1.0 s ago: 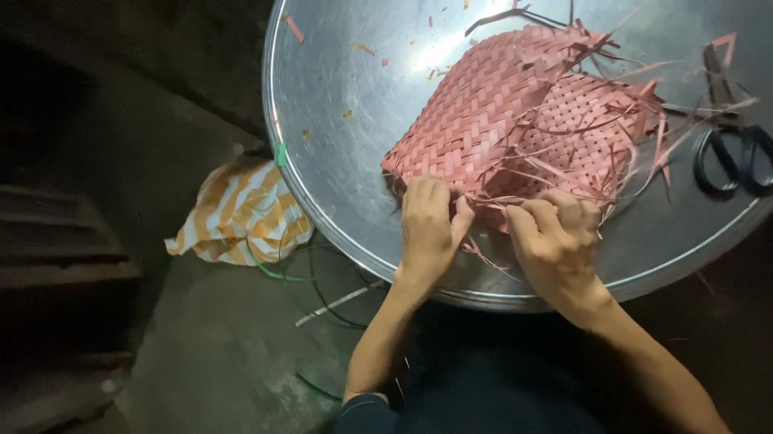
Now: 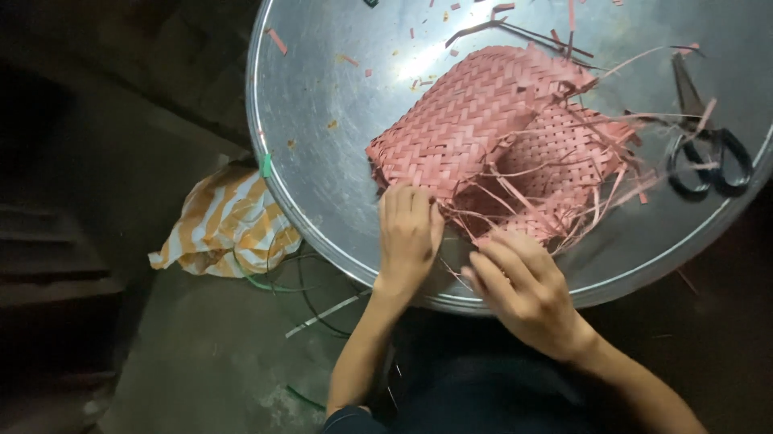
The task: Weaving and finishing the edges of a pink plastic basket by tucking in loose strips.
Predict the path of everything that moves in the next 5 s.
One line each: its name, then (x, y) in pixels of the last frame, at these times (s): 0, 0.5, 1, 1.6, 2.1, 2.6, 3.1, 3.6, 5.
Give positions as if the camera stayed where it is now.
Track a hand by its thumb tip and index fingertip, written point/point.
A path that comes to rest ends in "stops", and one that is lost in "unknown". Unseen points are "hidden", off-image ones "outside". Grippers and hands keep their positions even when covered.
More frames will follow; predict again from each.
pink woven plastic basket: (507, 147) (508, 153) (567, 166) (503, 169) (510, 168) (543, 164) (506, 159) (522, 154) (535, 152)
left hand: (435, 207)/(431, 199) (413, 189)/(414, 147) (457, 211)/(444, 176) (427, 229)/(406, 201) (414, 232)/(409, 206) (463, 237)/(445, 192) (419, 225)/(427, 194) (451, 224)/(435, 193) (424, 227)/(423, 193)
right hand: (470, 269)/(477, 259) (533, 291)/(557, 253) (570, 227)/(590, 217) (576, 236)/(595, 191) (573, 239)/(601, 193) (612, 217)/(613, 215) (573, 233)/(601, 191) (581, 238)/(600, 205) (576, 227)/(592, 219)

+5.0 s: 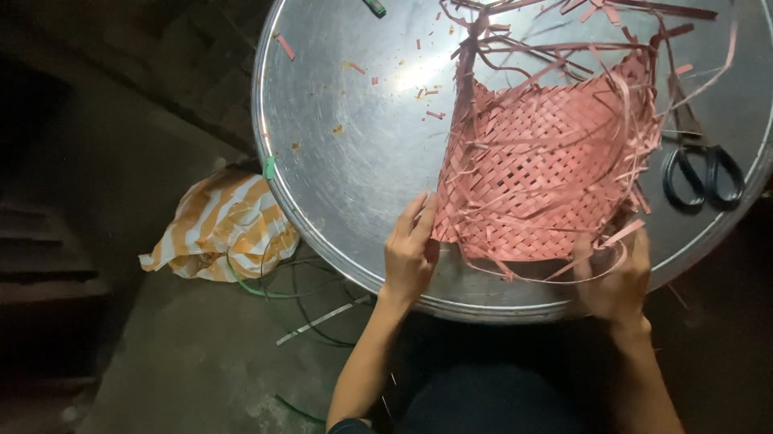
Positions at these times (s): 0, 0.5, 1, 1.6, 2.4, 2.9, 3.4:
pink woven plastic basket: (543, 163) (511, 171) (495, 168) (453, 170) (462, 173) (422, 145) (416, 138)
left hand: (432, 233)/(433, 199) (408, 240)/(413, 211) (413, 228)/(413, 209) (389, 232)/(386, 223) (377, 241)/(366, 214) (369, 241)/(357, 224) (363, 253)/(345, 234)
right hand: (582, 237)/(597, 229) (575, 248)/(592, 212) (562, 269)/(593, 227) (586, 268)/(604, 239) (594, 257)/(611, 232) outside/(634, 400) unknown

